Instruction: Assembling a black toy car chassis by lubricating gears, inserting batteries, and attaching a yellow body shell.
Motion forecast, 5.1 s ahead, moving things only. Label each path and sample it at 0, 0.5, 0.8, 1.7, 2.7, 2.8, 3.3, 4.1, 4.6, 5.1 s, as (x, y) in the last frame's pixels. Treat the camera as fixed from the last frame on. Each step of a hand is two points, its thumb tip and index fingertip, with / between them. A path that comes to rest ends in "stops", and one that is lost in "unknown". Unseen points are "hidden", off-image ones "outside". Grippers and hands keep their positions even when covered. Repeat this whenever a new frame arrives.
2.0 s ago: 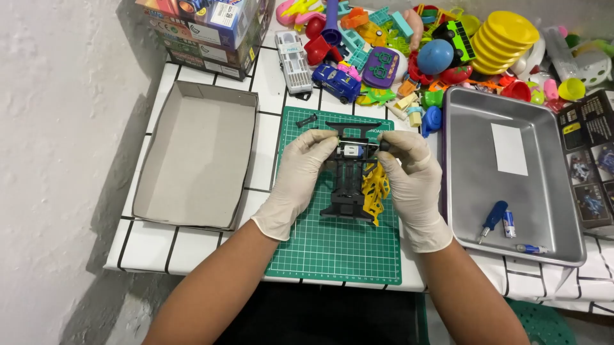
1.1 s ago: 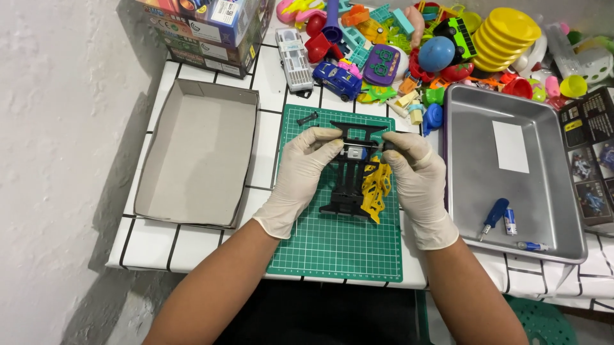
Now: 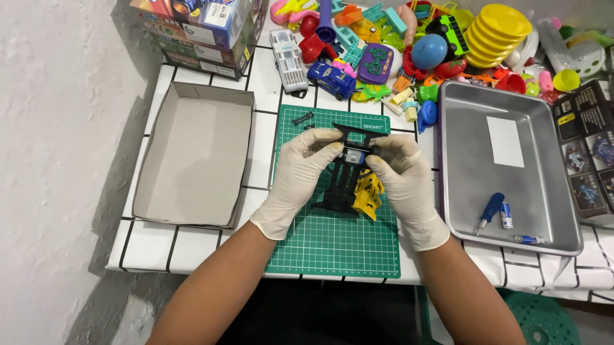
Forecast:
black toy car chassis: (346, 172) (346, 170) (349, 168) (421, 144) (381, 162) (382, 162) (381, 162) (375, 160) stops
small black toy wheel: hidden hidden hidden (370, 144) (361, 128) stops
left hand: (343, 145)/(339, 131) (343, 148)/(340, 128) (343, 146)/(343, 127) (370, 149)/(379, 134) (370, 137)/(367, 114) (372, 138)/(369, 114) (373, 137)/(369, 114) (367, 135)/(361, 111) (364, 135)/(360, 113) (368, 138)/(362, 117)
right hand: (368, 157)/(380, 141) (367, 159)/(378, 139) (373, 153)/(377, 141) (461, 128)/(460, 125) (401, 135)/(405, 127) (400, 135)/(404, 127) (400, 135)/(404, 126) (392, 145)/(403, 133) (386, 147)/(398, 135) (392, 142)/(400, 131)

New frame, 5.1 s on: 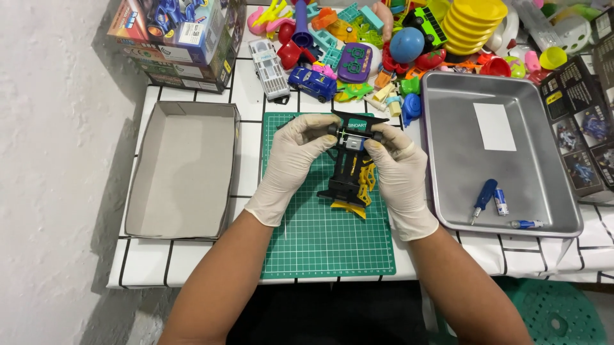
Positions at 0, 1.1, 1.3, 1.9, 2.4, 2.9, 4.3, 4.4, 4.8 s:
black toy car chassis: (350, 160) (356, 153) (352, 155) (346, 156) (346, 162) (354, 161) (331, 140) (339, 148) (343, 156)
small black toy wheel: (333, 129) (343, 121) (339, 123) (336, 120) (340, 126) (370, 125) (349, 170) (352, 180) (357, 184)
left hand: (340, 137)/(333, 117) (346, 144)/(346, 135) (351, 153)/(344, 146) (346, 150)/(337, 145) (348, 155)/(340, 149) (318, 123)/(342, 135) (328, 124)/(344, 130) (339, 134)/(354, 136) (349, 143)/(360, 130)
right hand: (367, 139)/(374, 127) (380, 131)/(389, 120) (382, 129)/(379, 126) (400, 129)/(376, 132) (405, 123)/(380, 124) (383, 130)/(389, 123) (366, 142)/(375, 111) (352, 138)/(365, 97) (347, 145)/(344, 108)

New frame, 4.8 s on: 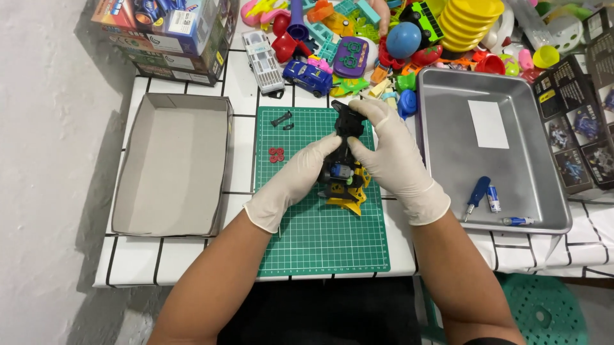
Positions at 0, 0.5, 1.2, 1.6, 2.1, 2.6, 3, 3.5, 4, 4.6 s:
black toy car chassis: (343, 151) (344, 154) (337, 147) (336, 148) (339, 147) (337, 146) (337, 143) stops
blue and white AA battery: (493, 198) (493, 198) (496, 190) (498, 185) (354, 120) (342, 132) (335, 129) stops
left hand: (352, 138)/(362, 125) (356, 146)/(368, 134) (332, 133)/(350, 146) (329, 133)/(349, 149) (331, 130)/(351, 145) (333, 134)/(350, 138) (332, 131)/(353, 134) (340, 128)/(352, 125) (335, 128)/(346, 122) (334, 125)/(346, 119)
right hand: (347, 141)/(346, 103) (351, 138)/(350, 107) (486, 155)/(489, 173) (502, 192)/(510, 174) (359, 125)/(363, 106) (342, 144)/(348, 136) (338, 145)/(335, 136) stops

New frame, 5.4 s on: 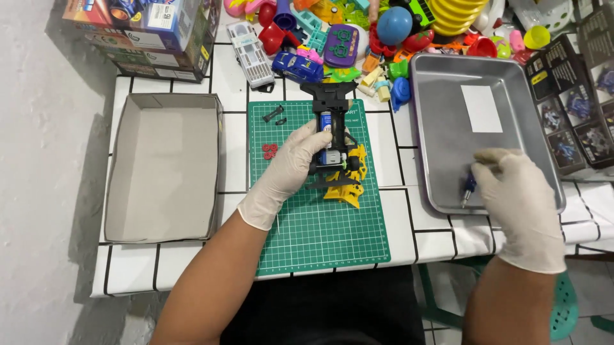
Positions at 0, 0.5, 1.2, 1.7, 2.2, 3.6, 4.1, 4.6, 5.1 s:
blue and white AA battery: (326, 127) (331, 135) (331, 134) (328, 130) (326, 126) (327, 123) (332, 128) (335, 129) (335, 140)
blue and white AA battery: hidden hidden (485, 180) (466, 128) (365, 110) (370, 107) (348, 118) (345, 120) (345, 134)
left hand: (332, 133)/(351, 114) (337, 143)/(351, 144) (335, 141)/(350, 143) (335, 136)/(348, 140) (333, 138)/(343, 122) (334, 134)/(347, 122) (339, 131)/(348, 111) (342, 139)/(352, 114) (352, 151)/(352, 145)
right hand: (479, 167)/(475, 159) (500, 202)/(506, 195) (494, 193)/(485, 171) (462, 142)/(467, 120) (372, 130)/(353, 101) (366, 115)/(367, 92) (343, 126)/(355, 114) (344, 122)/(356, 104) (348, 113)/(350, 90)

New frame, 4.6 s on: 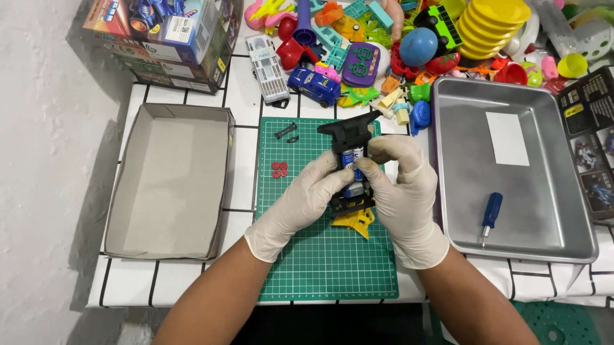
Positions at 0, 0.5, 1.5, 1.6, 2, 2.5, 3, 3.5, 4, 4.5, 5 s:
black toy car chassis: (351, 166) (353, 175) (355, 180) (355, 180) (355, 178) (358, 181) (340, 170) (340, 171) (342, 168) (340, 166) (344, 171)
blue and white AA battery: (347, 162) (347, 171) (349, 176) (350, 176) (350, 174) (351, 178) (333, 168) (333, 168) (334, 166) (338, 166) (344, 170)
blue and white AA battery: (359, 162) (359, 171) (361, 176) (361, 176) (361, 175) (363, 177) (346, 166) (345, 167) (355, 169) (364, 173) (371, 176)
small black toy wheel: (370, 197) (373, 204) (372, 211) (372, 211) (371, 211) (372, 215) (368, 209) (365, 202) (362, 196) (360, 192) (357, 188)
left hand: (355, 173)/(367, 147) (364, 184)/(365, 178) (361, 188)/(366, 184) (362, 189)/(368, 184) (362, 186)/(366, 182) (367, 191)/(368, 185) (355, 169)/(361, 158) (348, 167)/(361, 151) (349, 168)/(357, 153) (343, 161)/(351, 137) (347, 163)/(355, 145)
right hand: (358, 156)/(372, 139) (363, 149)/(367, 122) (355, 160)/(361, 142) (353, 159)/(359, 141) (354, 155)/(358, 134) (366, 158)/(366, 134) (349, 167)/(354, 145) (348, 167)/(350, 148) (355, 165)/(367, 154) (338, 177)/(348, 164) (340, 175)/(349, 172)

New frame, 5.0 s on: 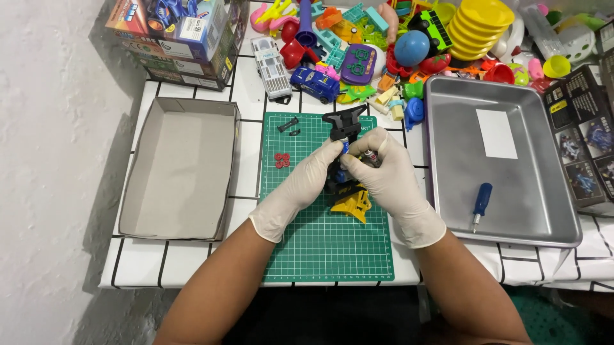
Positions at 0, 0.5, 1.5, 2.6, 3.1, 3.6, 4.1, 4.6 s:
black toy car chassis: (345, 153) (333, 144) (310, 134) (312, 153) (318, 157) (322, 161) (323, 169) (317, 172)
blue and white AA battery: (345, 149) (403, 132) (505, 205) (506, 222) stops
blue and white AA battery: (370, 156) (395, 144) hidden (516, 222) stops
small black toy wheel: (358, 170) (355, 166) (338, 154) (327, 178) (329, 181) (330, 186) (332, 192) (331, 194)
small black toy wheel: hidden hidden (349, 150) (349, 150) (353, 149) (355, 149) (361, 138) (366, 137)
left hand: (348, 144)/(356, 130) (333, 131)/(345, 126) (295, 118)/(315, 112) (309, 145)/(291, 119) (319, 160)/(302, 126) (328, 168)/(305, 133) (319, 158)/(305, 138) (291, 232)/(278, 234)
right hand: (342, 158)/(350, 156) (399, 133)/(402, 128) (515, 218)/(499, 196) (351, 154)/(351, 132) (351, 155)/(346, 138) (354, 156)/(347, 140) (359, 142)/(354, 126) (363, 141)/(365, 120)

